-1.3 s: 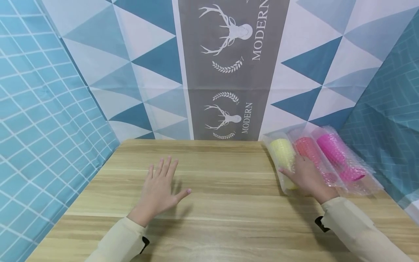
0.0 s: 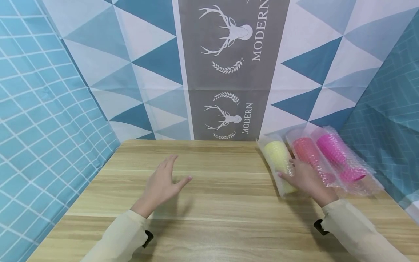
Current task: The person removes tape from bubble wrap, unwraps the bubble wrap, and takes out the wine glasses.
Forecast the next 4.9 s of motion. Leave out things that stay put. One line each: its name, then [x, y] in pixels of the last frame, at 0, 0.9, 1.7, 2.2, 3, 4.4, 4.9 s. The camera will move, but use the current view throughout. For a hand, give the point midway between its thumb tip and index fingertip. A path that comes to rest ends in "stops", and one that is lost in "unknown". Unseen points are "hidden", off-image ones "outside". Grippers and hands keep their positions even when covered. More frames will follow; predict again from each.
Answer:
yellow plastic wine glass: [281, 164] [259, 175] [247, 180] [241, 180] [233, 181] stops
clear bubble wrap sheet: [280, 167] [259, 178] [246, 184] [240, 184] [232, 185] stops
left hand: [178, 166] [177, 162] [189, 157] [201, 155] [216, 160] [218, 167] [218, 169]
right hand: [282, 168] [262, 180] [249, 187] [242, 187] [235, 188] [237, 184] [233, 184]

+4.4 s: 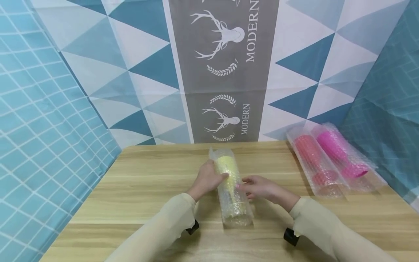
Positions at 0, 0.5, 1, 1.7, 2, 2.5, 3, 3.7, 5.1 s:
right hand: [236, 186] [232, 186] [227, 189] stops

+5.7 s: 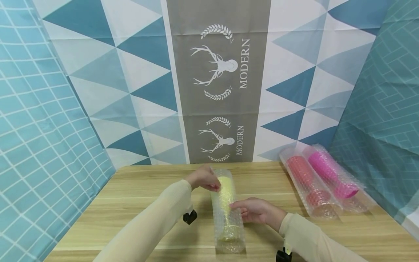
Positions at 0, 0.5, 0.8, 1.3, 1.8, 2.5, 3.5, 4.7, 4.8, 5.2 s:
yellow plastic wine glass: [227, 205] [226, 205] [224, 205] [222, 205] [222, 205] [218, 205] [215, 203] stops
clear bubble wrap sheet: [227, 210] [227, 211] [225, 210] [223, 211] [222, 211] [220, 211] [212, 211] stops
left hand: [215, 189] [214, 187] [214, 186] [211, 186] [208, 184] [199, 182] [178, 188] [189, 202] [191, 205] [191, 216]

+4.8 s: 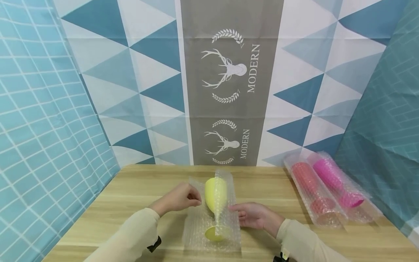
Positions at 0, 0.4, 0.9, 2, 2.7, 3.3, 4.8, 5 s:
clear bubble wrap sheet: [215, 214] [214, 214] [215, 214] [219, 214] [226, 215] stops
left hand: [196, 205] [195, 217] [189, 225] [187, 233] [186, 233] [187, 232] [188, 230] [186, 227]
right hand: [224, 211] [227, 211] [235, 210] [226, 196] [248, 218] [259, 227] [257, 231] [257, 230]

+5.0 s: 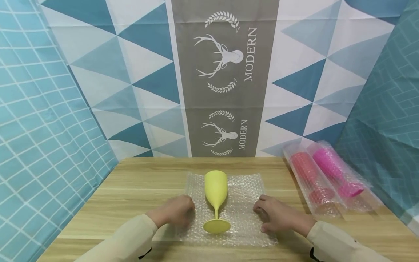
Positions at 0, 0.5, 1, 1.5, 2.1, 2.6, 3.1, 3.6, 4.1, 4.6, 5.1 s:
left hand: [183, 221] [190, 214] [199, 194] [211, 188] [212, 175] stops

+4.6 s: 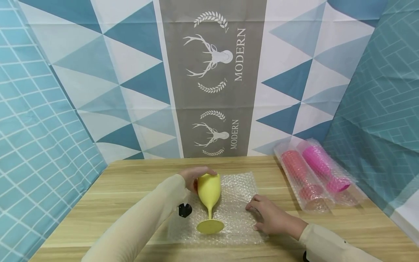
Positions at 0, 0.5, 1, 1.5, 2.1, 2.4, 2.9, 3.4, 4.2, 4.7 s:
yellow plastic wine glass: [209, 199] [209, 198] [206, 197] [205, 196] [204, 198] [206, 200] [205, 206] [204, 213] [200, 214] [188, 204]
left hand: [207, 178] [206, 177] [205, 176] [204, 173] [203, 176] [203, 176] [201, 184] [199, 193] [195, 195] [183, 187]

